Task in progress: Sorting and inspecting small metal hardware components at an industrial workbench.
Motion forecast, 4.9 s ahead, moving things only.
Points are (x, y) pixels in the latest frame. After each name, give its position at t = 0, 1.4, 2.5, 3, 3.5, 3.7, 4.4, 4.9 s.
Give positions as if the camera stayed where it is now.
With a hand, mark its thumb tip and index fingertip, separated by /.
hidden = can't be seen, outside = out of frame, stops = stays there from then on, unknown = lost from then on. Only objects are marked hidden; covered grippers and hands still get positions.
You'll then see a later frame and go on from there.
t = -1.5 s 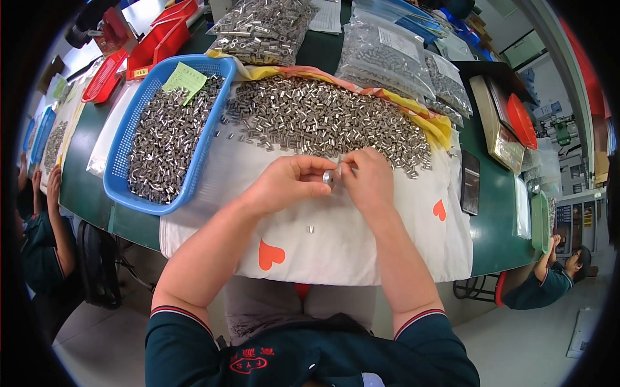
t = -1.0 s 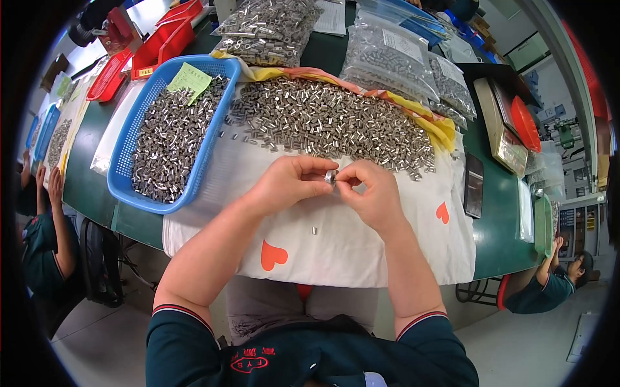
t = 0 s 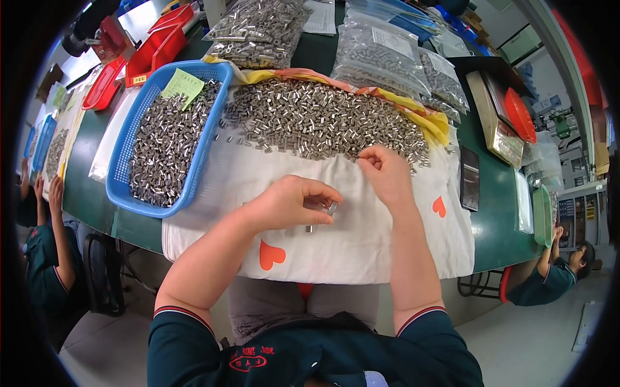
round steel ring gauge: (332, 208) (320, 174) (323, 178) (335, 201) (325, 179) (320, 169) (324, 175) (328, 188)
small metal sleeve: hidden hidden hidden hidden hidden (337, 167) (328, 176) hidden
left hand: (326, 218)/(336, 198) (320, 186)/(327, 165) (323, 189)/(327, 170) (328, 212)/(337, 193) (325, 192)/(330, 171) (321, 181)/(325, 160) (324, 188)/(327, 168) (327, 200)/(334, 180)
right hand: (360, 163)/(360, 159) (357, 172)/(356, 171) (334, 184)/(335, 177) (349, 161)/(349, 157) (347, 162)/(350, 160) (344, 170)/(345, 167) (337, 182)/(338, 177) (342, 182)/(344, 179)

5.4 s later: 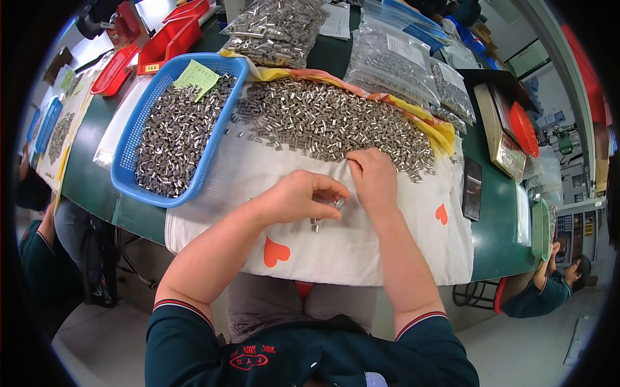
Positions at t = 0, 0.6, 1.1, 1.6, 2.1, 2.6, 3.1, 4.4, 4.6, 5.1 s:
round steel ring gauge: (340, 203) (332, 173) (331, 176) (341, 197) (335, 182) (333, 175) (332, 181) (339, 202) (332, 172) (333, 174)
small metal sleeve: hidden hidden hidden hidden hidden hidden hidden (349, 158) (340, 172) hidden
left hand: (336, 217)/(344, 196) (332, 183)/(336, 165) (331, 187)/(333, 167) (336, 209)/(344, 188) (333, 196)/(341, 176) (332, 184)/(336, 165) (332, 191)/(335, 171) (335, 219)/(348, 200) (332, 184)/(337, 161) (330, 187)/(335, 165)
right hand: (351, 161)/(352, 155) (344, 179)/(344, 173) (342, 183)/(342, 176) (349, 173)/(347, 165) (348, 170)/(348, 168) (345, 180)/(343, 174) (343, 185)/(342, 177) (354, 164)/(352, 158) (350, 175)/(347, 169) (342, 181)/(343, 177)

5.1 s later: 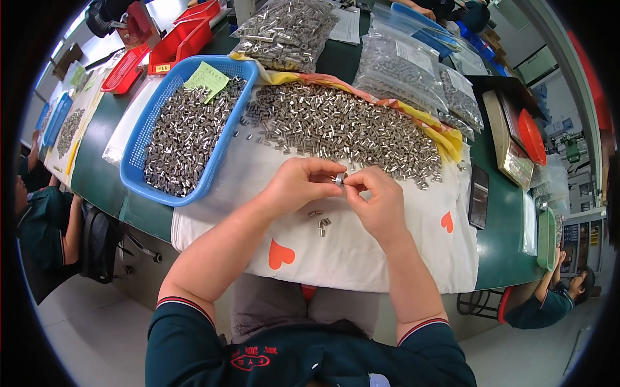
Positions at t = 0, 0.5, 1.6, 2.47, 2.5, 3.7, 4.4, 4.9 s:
round steel ring gauge: (340, 179) (343, 189) (333, 181) (340, 209) (341, 211) (332, 182) (343, 205) (334, 176)
small metal sleeve: hidden hidden hidden hidden hidden hidden (357, 166) (342, 179)
left hand: (337, 191)/(343, 170) (341, 199)/(347, 181) (330, 192)/(336, 172) (337, 218)/(343, 196) (337, 223)/(344, 201) (329, 194)/(335, 174) (336, 219)/(346, 198) (331, 186)/(337, 167)
right hand: (349, 186)/(350, 182) (352, 191)/(355, 187) (344, 189)/(344, 184) (349, 183)/(350, 178) (350, 177)/(350, 172) (341, 190)/(344, 187) (359, 169)/(362, 167) (348, 182)/(348, 177)

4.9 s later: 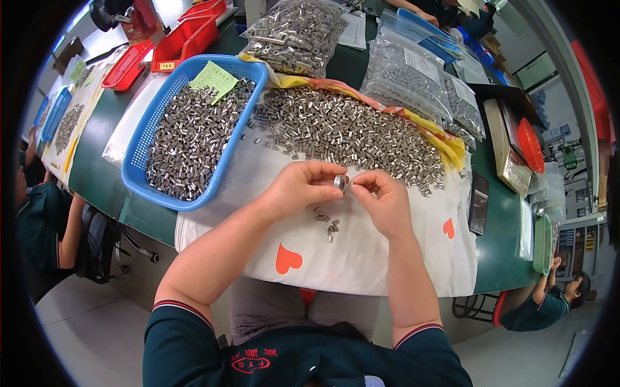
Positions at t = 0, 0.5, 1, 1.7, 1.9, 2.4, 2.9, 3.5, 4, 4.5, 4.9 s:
round steel ring gauge: (341, 182) (341, 186) (345, 199) (349, 206) (341, 179) (348, 189) (345, 213) (337, 198) (332, 182) (332, 188) (347, 213)
small metal sleeve: hidden hidden hidden (351, 160) (349, 185) hidden hidden hidden hidden hidden hidden
left hand: (338, 192)/(344, 173) (338, 198)/(342, 178) (344, 211)/(350, 190) (341, 225)/(353, 204) (337, 192)/(344, 171) (346, 201)/(351, 180) (342, 226)/(352, 206) (335, 209)/(344, 190) (328, 193)/(335, 172) (330, 198)/(335, 178) (342, 224)/(352, 204)
right hand: (355, 188)/(355, 183) (350, 194)/(350, 189) (358, 196)/(360, 189) (353, 166)/(352, 163) (353, 184)/(354, 179) (358, 195)/(359, 190) (369, 172)/(372, 169) (365, 175)/(368, 176) (345, 192)/(345, 185) (346, 198)/(347, 191) (365, 177)/(367, 170)

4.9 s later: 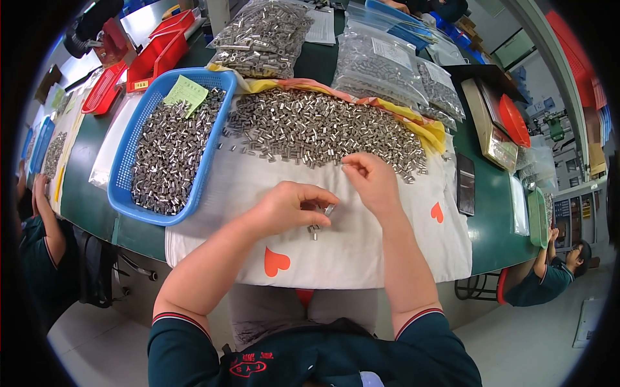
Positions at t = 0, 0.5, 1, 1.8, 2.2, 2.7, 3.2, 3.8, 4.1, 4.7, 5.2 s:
round steel ring gauge: (328, 210) (323, 199) (316, 179) (318, 191) (326, 209) (323, 196) (317, 182) (327, 205) (329, 213) (318, 179) (314, 179)
left hand: (325, 221)/(333, 200) (322, 215)/(328, 195) (315, 189)/(318, 168) (320, 202)/(324, 182) (324, 224)/(332, 202) (321, 207)/(328, 187) (316, 192)/(319, 174) (323, 219)/(329, 197) (325, 228)/(334, 207) (316, 190)/(320, 170) (314, 190)/(316, 170)
right hand: (344, 171)/(345, 164) (337, 179)/(337, 174) (328, 185)/(326, 178) (333, 186)/(332, 179) (339, 167)/(340, 161) (335, 175)/(338, 175) (328, 189)/(326, 182) (354, 173)/(355, 169) (343, 167)/(344, 164) (332, 183)/(328, 179) (326, 186)/(325, 182)

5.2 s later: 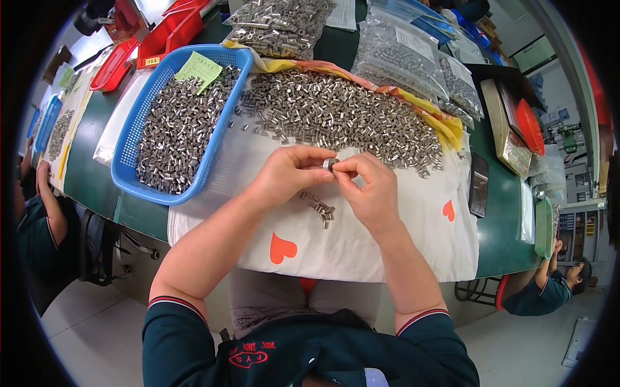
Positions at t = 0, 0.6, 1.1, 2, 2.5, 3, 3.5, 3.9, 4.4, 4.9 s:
round steel ring gauge: (329, 164) (344, 198) (341, 182) (328, 168) (330, 175) (339, 195) (346, 179) (354, 164) (335, 169) (335, 170)
left hand: (329, 176)/(332, 156) (340, 211)/(348, 189) (338, 197)/(344, 176) (328, 179)/(330, 159) (329, 185)/(334, 165) (333, 205)/(342, 187) (344, 194)/(349, 171) (345, 178)/(348, 154) (333, 180)/(339, 158) (334, 181)/(338, 162)
right hand: (342, 173)/(342, 168) (369, 149)/(369, 145) (362, 149)/(366, 147) (344, 176)/(344, 174) (345, 180)/(345, 175) (361, 156)/(363, 153) (367, 162)/(367, 156) (366, 165)/(363, 160) (346, 176)/(346, 170) (346, 178)/(347, 173)

